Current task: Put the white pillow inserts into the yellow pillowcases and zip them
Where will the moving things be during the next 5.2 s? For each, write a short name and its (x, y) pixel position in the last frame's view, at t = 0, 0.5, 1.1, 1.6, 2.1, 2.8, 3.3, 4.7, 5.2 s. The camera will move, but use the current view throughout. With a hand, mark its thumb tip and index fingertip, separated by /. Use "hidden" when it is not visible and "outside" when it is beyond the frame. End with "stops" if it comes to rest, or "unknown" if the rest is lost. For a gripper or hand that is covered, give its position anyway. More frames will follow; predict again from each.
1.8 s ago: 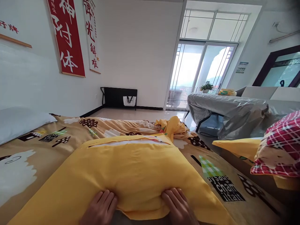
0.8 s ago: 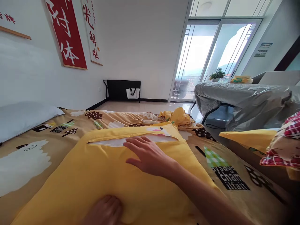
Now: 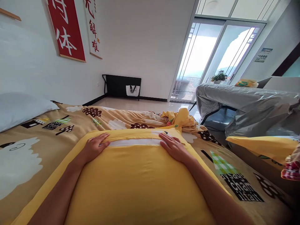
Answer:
pillow in yellow zippered pillowcase: (134, 181) (127, 184) (123, 179) (124, 177) (126, 177) (133, 176) (136, 176) (127, 176) (127, 174)
left hand: (110, 141)/(110, 134) (91, 146)/(95, 139) (91, 140)/(94, 142) (96, 142)/(104, 137) (108, 147)/(113, 139) (107, 147)/(112, 141) (107, 147)/(113, 140) (96, 141)/(95, 144) (91, 140)/(93, 143)
right hand: (160, 142)/(157, 135) (162, 140)/(158, 136) (115, 137)/(115, 140) (115, 136)/(118, 138) (138, 135)/(138, 136) (161, 134)/(165, 137) (169, 130)/(174, 134) (132, 146)/(129, 148) (96, 145)/(95, 148)

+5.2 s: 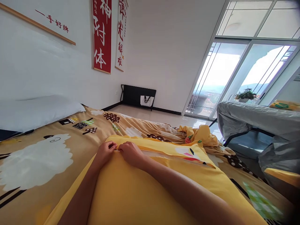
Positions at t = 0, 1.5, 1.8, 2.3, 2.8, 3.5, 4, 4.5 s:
pillow in yellow zippered pillowcase: (150, 187) (149, 188) (149, 189) (150, 188) (153, 190) (163, 187) stops
left hand: (118, 145)/(118, 148) (115, 147)/(116, 147) (115, 148)/(116, 150) (114, 145)/(115, 147) (119, 148)/(122, 145) (181, 154)/(181, 157) (181, 160)/(182, 157) (179, 163)/(183, 157)
right hand: (122, 151)/(120, 154) (117, 150)/(117, 150) (117, 150)/(118, 152) (134, 149)/(135, 152) (156, 151)/(155, 153) (184, 154)/(181, 157) (201, 161)/(196, 162) (214, 166)/(209, 168)

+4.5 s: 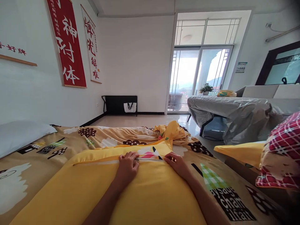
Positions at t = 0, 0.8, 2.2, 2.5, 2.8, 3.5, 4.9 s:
pillow in yellow zippered pillowcase: (120, 191) (117, 190) (115, 190) stops
right hand: (165, 158)/(164, 160) (145, 159)/(142, 164) (138, 161)/(138, 163) (140, 160)/(139, 162) (140, 160)/(140, 163) (150, 158)/(152, 159) (167, 153)/(168, 155)

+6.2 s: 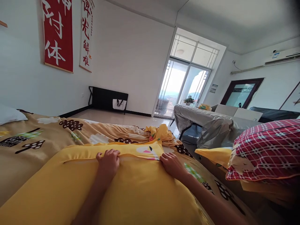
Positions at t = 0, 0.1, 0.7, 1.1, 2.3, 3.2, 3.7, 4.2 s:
pillow in yellow zippered pillowcase: (115, 189) (115, 189) (116, 190) (115, 191) (116, 194) (119, 197) (125, 195) (119, 198)
left hand: (115, 157)/(121, 155) (116, 155)/(121, 157) (115, 158)/(121, 162) (108, 157)/(107, 162) (113, 149)/(112, 150) unknown
right hand: (162, 159)/(161, 162) (162, 158)/(161, 161) (166, 161)/(167, 166) (164, 164)/(164, 167) (132, 154)/(131, 153) (167, 164)/(166, 161) (140, 151)/(137, 138) (130, 163)/(129, 153)

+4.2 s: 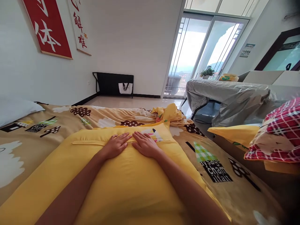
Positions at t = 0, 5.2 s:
pillow in yellow zippered pillowcase: (122, 172) (127, 165)
right hand: (132, 143)/(132, 134) (182, 167)/(174, 149)

